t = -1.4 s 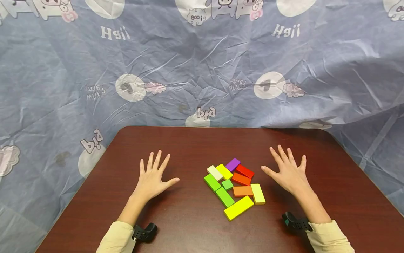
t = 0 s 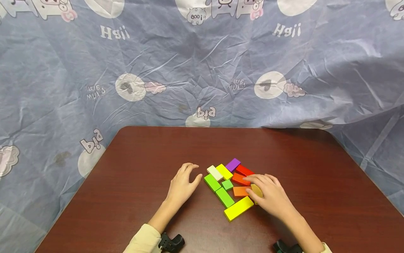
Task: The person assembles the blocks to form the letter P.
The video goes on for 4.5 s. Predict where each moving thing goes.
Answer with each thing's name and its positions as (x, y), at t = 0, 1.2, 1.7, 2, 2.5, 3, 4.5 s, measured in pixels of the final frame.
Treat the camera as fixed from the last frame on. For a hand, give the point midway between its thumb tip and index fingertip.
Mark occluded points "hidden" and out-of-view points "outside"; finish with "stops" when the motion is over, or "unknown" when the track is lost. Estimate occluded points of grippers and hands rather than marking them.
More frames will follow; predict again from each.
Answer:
long yellow block: (239, 208) (241, 209) (218, 210) (213, 214) (210, 211) stops
left hand: (205, 171) (217, 181) (215, 180) (217, 182) (217, 183) (218, 186) (214, 187)
right hand: (249, 186) (245, 210) (221, 212) (210, 214) (211, 203) (215, 201) (214, 200)

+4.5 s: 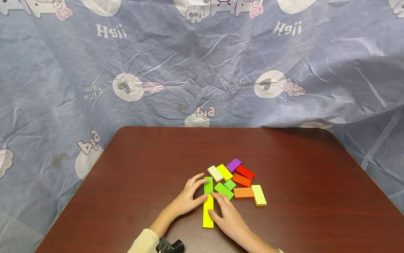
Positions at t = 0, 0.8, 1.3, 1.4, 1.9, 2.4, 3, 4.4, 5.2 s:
cream block: (215, 174) (210, 168) (207, 169) stops
short bright yellow block: (225, 172) (225, 172) (225, 172) (225, 172) (225, 172) (225, 172) (218, 168) (211, 153) (207, 156)
left hand: (214, 189) (216, 205) stops
right hand: (214, 201) (215, 173) (210, 173) (210, 174) (210, 175) (212, 175) (221, 173) (216, 158) (212, 162)

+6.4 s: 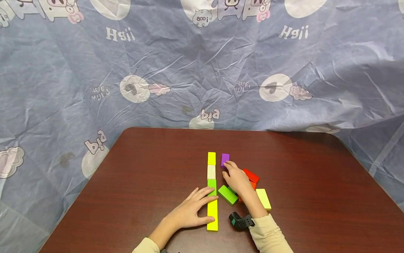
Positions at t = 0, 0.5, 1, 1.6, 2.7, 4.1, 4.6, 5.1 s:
purple block: (225, 160) (222, 161) (223, 154) (215, 144) (211, 147) stops
red block: (251, 176) (251, 176) (251, 176) (251, 176) (251, 176) (248, 174) (233, 169) (228, 168)
right hand: (228, 167) (225, 169) (227, 162) (219, 151) (215, 154) (251, 172) (238, 169) (234, 170)

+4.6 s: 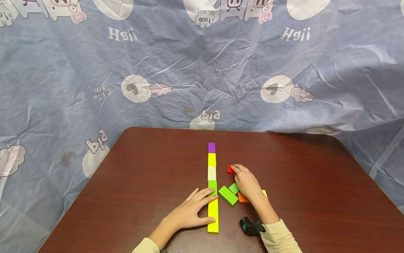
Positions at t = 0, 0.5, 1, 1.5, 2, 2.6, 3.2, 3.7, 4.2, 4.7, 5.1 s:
red block: (234, 169) (229, 169) (229, 163) (228, 149) (223, 145) stops
red-orange block: (245, 183) (245, 183) (245, 183) (245, 183) (245, 183) (245, 183) (245, 183) (245, 182) (240, 174) (237, 171) (237, 166)
right hand: (239, 170) (235, 171) (235, 167) (234, 153) (228, 151) (226, 150) (242, 169) (248, 184) (245, 174) (241, 173) (242, 173)

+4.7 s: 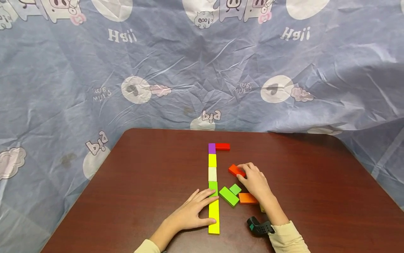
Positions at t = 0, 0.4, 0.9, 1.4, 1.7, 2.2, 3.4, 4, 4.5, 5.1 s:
red-orange block: (237, 171) (237, 166) (237, 160) (238, 153) stops
orange block: (248, 198) (248, 198) (248, 198) (248, 198) (248, 198) (248, 198) (248, 198) (248, 187) (247, 179) (245, 175)
right hand: (242, 173) (242, 173) (244, 164) (244, 157) (244, 155) (243, 155) (247, 191) (250, 188) (250, 177) (249, 178)

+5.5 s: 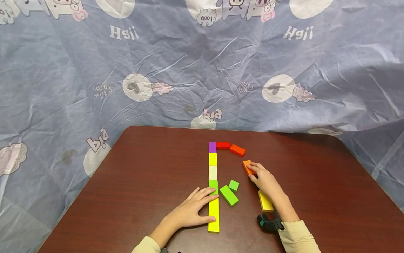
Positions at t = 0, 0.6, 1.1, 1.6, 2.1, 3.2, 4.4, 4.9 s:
pale yellow block: (266, 202) (266, 202) (266, 202) (266, 202) (266, 202) (251, 179) (246, 174) (248, 172)
right hand: (253, 171) (251, 164) (249, 163) (251, 163) (260, 185) (254, 182) (249, 176) (238, 186)

